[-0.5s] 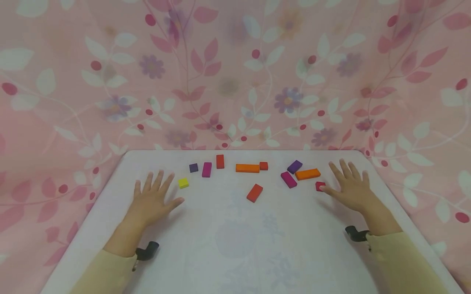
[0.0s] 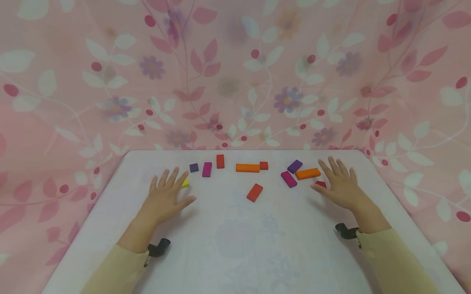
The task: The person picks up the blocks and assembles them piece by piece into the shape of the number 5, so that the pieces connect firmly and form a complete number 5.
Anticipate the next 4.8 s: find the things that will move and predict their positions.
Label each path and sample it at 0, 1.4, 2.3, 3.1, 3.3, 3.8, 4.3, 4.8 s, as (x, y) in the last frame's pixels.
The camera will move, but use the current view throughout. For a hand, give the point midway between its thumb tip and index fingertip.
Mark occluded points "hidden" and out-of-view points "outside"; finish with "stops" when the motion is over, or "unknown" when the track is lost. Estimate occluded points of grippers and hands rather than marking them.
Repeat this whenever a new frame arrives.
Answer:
right hand: (315, 173) (282, 168) (265, 166) (255, 163) (254, 164) stops

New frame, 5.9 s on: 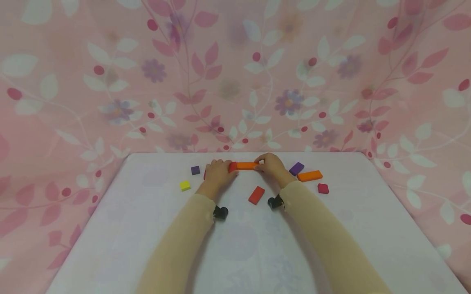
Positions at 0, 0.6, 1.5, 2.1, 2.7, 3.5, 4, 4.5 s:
right hand: (254, 166) (254, 165) (257, 165) (257, 163) (257, 163) (259, 161) (264, 167) (265, 164)

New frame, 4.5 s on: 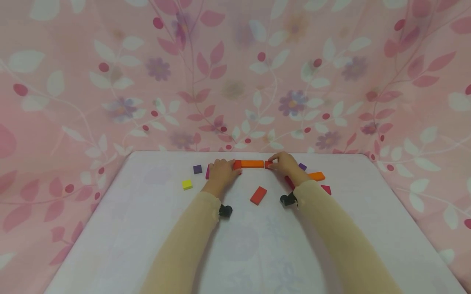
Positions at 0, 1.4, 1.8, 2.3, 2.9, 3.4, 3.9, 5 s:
left hand: (237, 166) (237, 166) (237, 166) (237, 165) (239, 166) (246, 172) (253, 181) (262, 194)
right hand: (267, 164) (266, 163) (266, 164) (266, 163) (268, 163) (277, 167) (291, 168) (309, 179)

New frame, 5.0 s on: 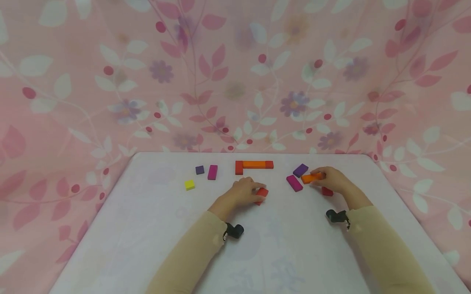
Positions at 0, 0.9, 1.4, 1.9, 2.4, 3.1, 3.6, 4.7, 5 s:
red rectangular block: (261, 195) (256, 195) (250, 194) (246, 190) (241, 186) (240, 186) (239, 185) stops
long orange block: (313, 177) (313, 178) (314, 179) (306, 177) (290, 180) (271, 186) (265, 187) (261, 186) (259, 185)
left hand: (264, 194) (257, 196) (250, 195) (246, 192) (242, 189) (240, 186) stops
right hand: (311, 179) (311, 179) (311, 181) (303, 180) (288, 183) (268, 188) (261, 189) stops

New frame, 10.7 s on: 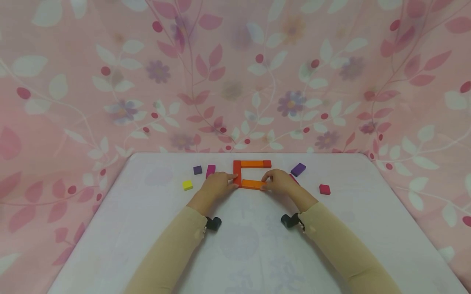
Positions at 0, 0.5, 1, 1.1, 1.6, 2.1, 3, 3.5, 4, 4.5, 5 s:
small crimson square block: (325, 189) (325, 189) (325, 189) (325, 189) hidden hidden (325, 190) (324, 190) (317, 186) (304, 184) (287, 185)
right hand: (260, 186) (261, 185) (274, 182) (278, 182) (297, 183) (311, 184) (324, 192) (324, 193) (316, 189) (303, 186) (286, 186)

